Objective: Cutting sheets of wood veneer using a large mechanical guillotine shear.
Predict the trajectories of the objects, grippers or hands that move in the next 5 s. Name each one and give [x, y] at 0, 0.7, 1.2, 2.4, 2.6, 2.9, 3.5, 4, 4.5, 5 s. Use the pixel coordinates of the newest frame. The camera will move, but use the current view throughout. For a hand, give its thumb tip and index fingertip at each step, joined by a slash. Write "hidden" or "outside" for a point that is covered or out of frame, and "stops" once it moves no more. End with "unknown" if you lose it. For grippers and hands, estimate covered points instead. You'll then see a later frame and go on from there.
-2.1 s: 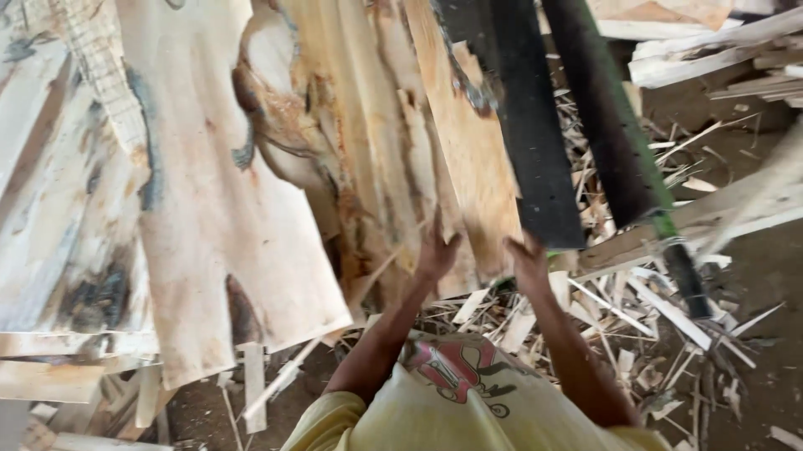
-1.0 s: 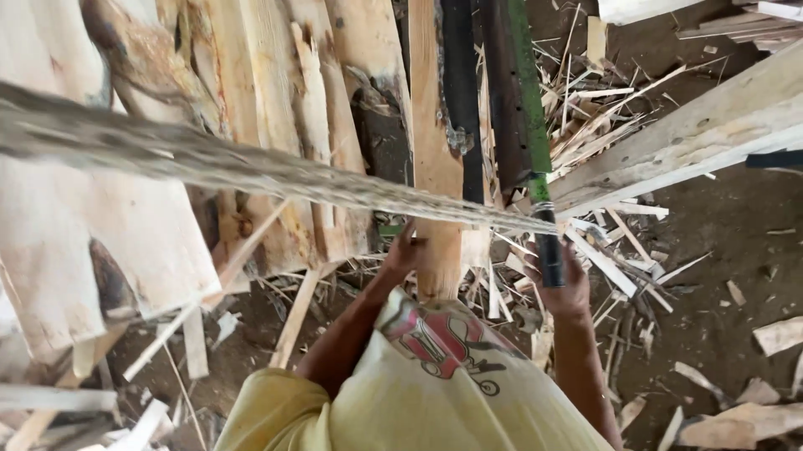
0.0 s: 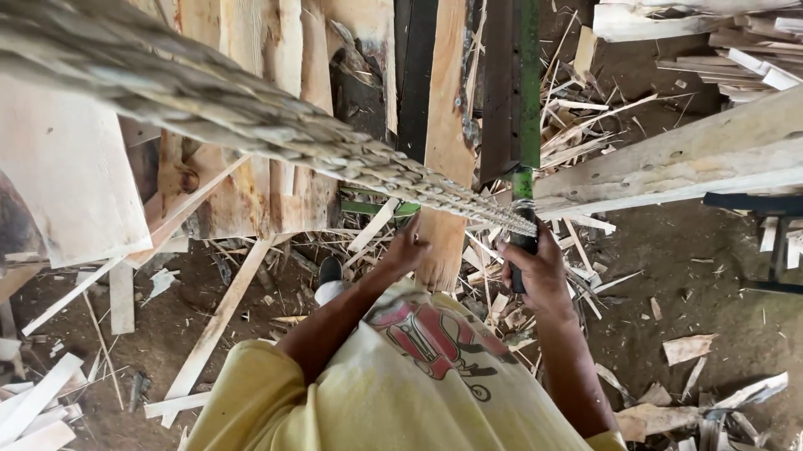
narrow tan veneer strip: [449, 138] [456, 132] [449, 130] [440, 139] [444, 140] [446, 133] [443, 124] [418, 130] [385, 91] [360, 148]
green guillotine blade arm with black handle: [522, 100] [518, 111] [495, 126] [482, 133] [489, 135] [486, 134] [480, 135] [491, 133] [489, 104] [489, 104]
left hand: [427, 243]/[413, 210] [433, 232]/[425, 211] [437, 231]/[423, 202] [435, 194]/[422, 160] [432, 180]/[421, 145] [433, 172]/[423, 137] [433, 173]/[422, 144] [406, 185]/[403, 169] [352, 170]/[347, 158] [182, 252]/[181, 248]
right hand: [500, 244]/[513, 212] [496, 240]/[505, 217] [475, 247]/[489, 221] [475, 245]/[490, 221] [478, 245]/[496, 220] [479, 244]/[494, 219] [468, 252]/[480, 230] [472, 242]/[486, 224] [453, 259]/[439, 255] [326, 182]/[326, 189]

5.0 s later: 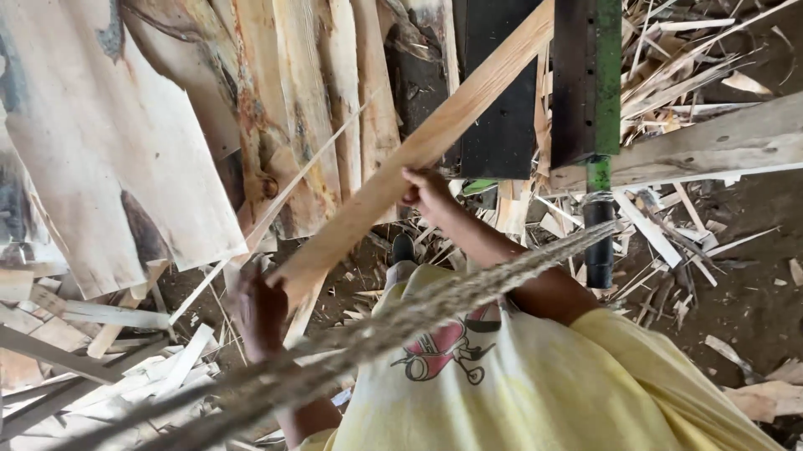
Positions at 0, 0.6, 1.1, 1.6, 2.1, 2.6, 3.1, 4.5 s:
narrow tan veneer strip: [439, 132] [411, 165] [380, 154] [322, 107] [332, 101] [308, 133] [324, 172] hidden
green guillotine blade arm with black handle: [597, 88] [597, 88] [597, 88] [617, 107] [669, 110] [627, 119] [637, 20] [637, 20]
left hand: [278, 255]/[276, 250] [407, 178]/[418, 184] [408, 150]/[399, 149] [330, 111]/[311, 107] [351, 104]/[337, 95] [360, 134]/[350, 127] [348, 182]/[348, 178] [156, 376]/[164, 357]
right hand: [404, 170]/[403, 176] [451, 228]/[443, 217] [662, 225]/[629, 204] [592, 238]/[610, 198] [643, 234]/[649, 211] [620, 254]/[637, 217] [548, 236]/[558, 222] [167, 417]/[145, 411]

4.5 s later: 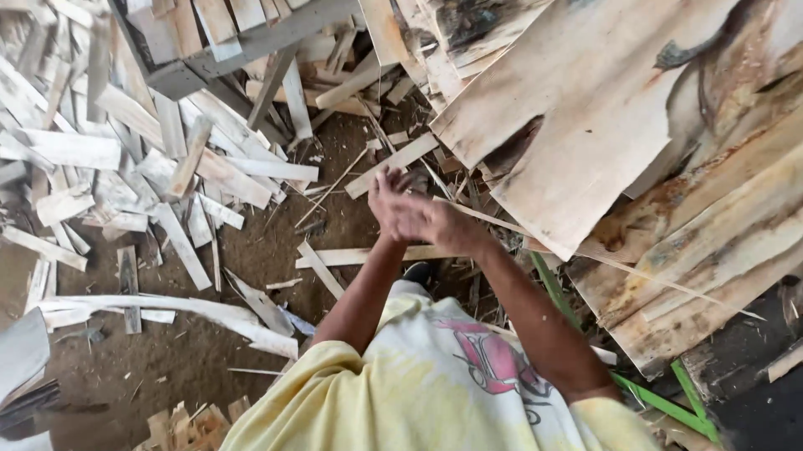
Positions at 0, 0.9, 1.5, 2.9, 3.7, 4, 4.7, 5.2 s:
wide veneer sheet with dark split: [590, 94] [590, 94] [590, 94] outside [706, 326] [721, 330] [737, 315] [782, 334]
left hand: [382, 171]/[391, 168] [546, 270]/[555, 264] [475, 128]/[456, 90] [709, 326]/[685, 301] [548, 304]/[573, 267] [549, 305]/[568, 269] [519, 289]/[525, 294] [542, 304]/[546, 304]
right hand: [399, 225]/[386, 196] [531, 329]/[541, 321] [554, 280]/[575, 268] [548, 294]/[566, 290] [548, 439]/[548, 424] outside/[572, 430] [599, 418]/[606, 403] [635, 448]/outside

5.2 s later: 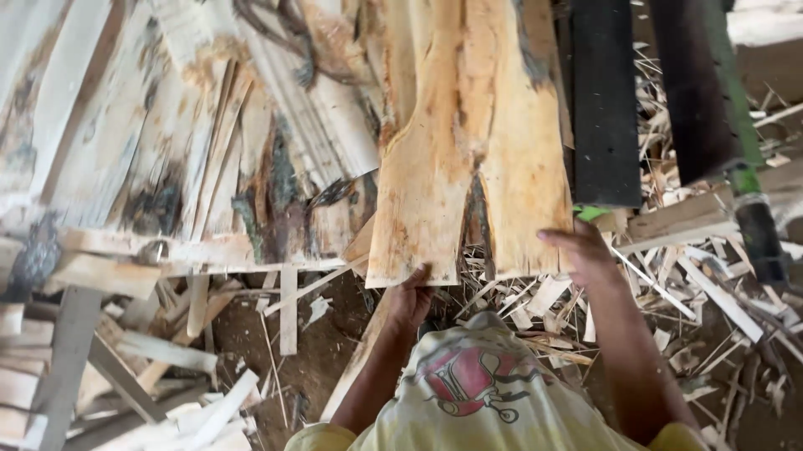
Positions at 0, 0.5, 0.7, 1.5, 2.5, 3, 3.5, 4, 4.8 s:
green guillotine blade arm with black handle: [715, 94] [715, 94] [715, 94] [761, 95] [765, 106] [752, 108] [748, 99] [786, 113] [719, 127]
wide veneer sheet with dark split: [477, 125] [557, 143] [573, 146] [565, 132] [579, 142] [544, 139] [533, 126] [561, 155] [571, 154]
left hand: [421, 267]/[425, 262] [477, 272]/[487, 273] [511, 285]/[510, 280] [508, 297]/[519, 290] [522, 271]/[522, 265] [495, 269]/[494, 265] [487, 265]/[483, 256] [500, 277]/[493, 269] [516, 269]/[519, 269]
right hand: [550, 256]/[559, 235] [607, 273]/[600, 269] [613, 290]/[606, 277] [735, 254]/[740, 217] [730, 259]/[732, 235] [704, 257]/[705, 224] [706, 261]/[717, 219] [743, 255]/[744, 227] [688, 278]/[701, 250]

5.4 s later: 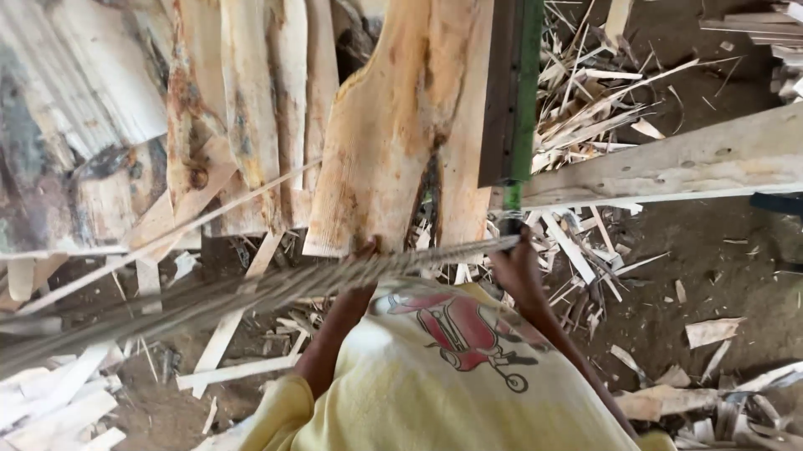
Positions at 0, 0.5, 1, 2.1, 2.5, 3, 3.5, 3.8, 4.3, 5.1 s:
green guillotine blade arm with black handle: [518, 100] [541, 90] [542, 102] [534, 89] [541, 83] [573, 66] [560, 84] [552, 78] [548, 83] [537, 91]
wide veneer sheet with dark split: [414, 113] [415, 66] [409, 73] [413, 81] [424, 80] [436, 98] [440, 93] [424, 79] [409, 80] [408, 92]
left hand: [372, 240]/[381, 237] [380, 175]/[380, 169] [379, 167]/[372, 161] [351, 215]/[356, 209] [327, 203]/[349, 195] [357, 253]/[363, 241] [367, 217]/[367, 208] [350, 211]/[354, 205] [340, 198]/[341, 195] [345, 205]/[347, 196]
right hand: [490, 246]/[506, 224] [517, 239]/[531, 217] [522, 241]/[533, 220] [510, 233]/[514, 220] [514, 239]/[519, 219] [540, 243]/[544, 211] [520, 247]/[528, 215] [507, 246]/[522, 212] [501, 248]/[518, 214] [494, 251]/[512, 221]

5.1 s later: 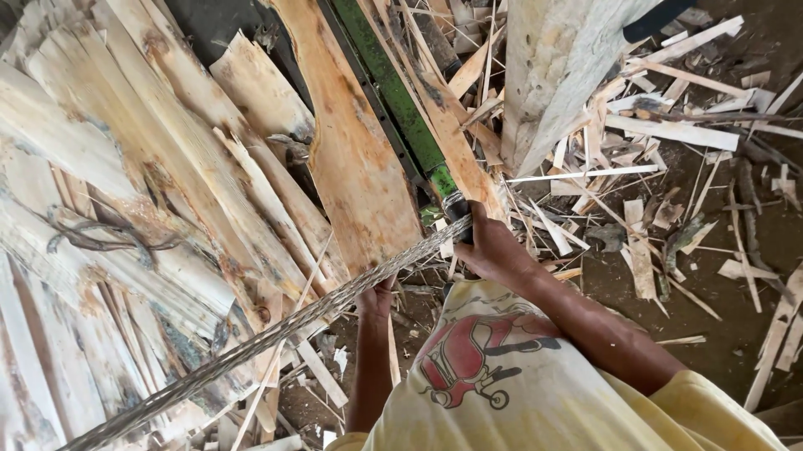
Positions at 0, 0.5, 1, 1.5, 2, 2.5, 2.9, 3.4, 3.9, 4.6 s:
green guillotine blade arm with black handle: [395, 100] [410, 102] [430, 119] [399, 79] [389, 80] [383, 91] [383, 88] [391, 100] [423, 127] [386, 104]
wide veneer sheet with dark split: [354, 150] [361, 148] [372, 165] [351, 142] [368, 134] [361, 136] [347, 137] [355, 143] [379, 156] [357, 142]
left hand: [366, 266]/[366, 257] [372, 265]/[377, 257] [382, 268]/[386, 260] [351, 254]/[356, 241] [370, 246]/[363, 229] [372, 242]/[366, 220] [362, 239]/[358, 219] [372, 237]/[359, 223] [382, 233]/[372, 214] [376, 242]/[371, 231]
right hand: [461, 246]/[466, 207] [468, 245]/[476, 211] [484, 238]/[490, 221] [480, 229]/[483, 200] [466, 227]/[474, 199] [450, 242]/[459, 204] [449, 245]/[455, 209] [457, 249]/[466, 214] [474, 242]/[482, 223] [459, 245]/[462, 214]

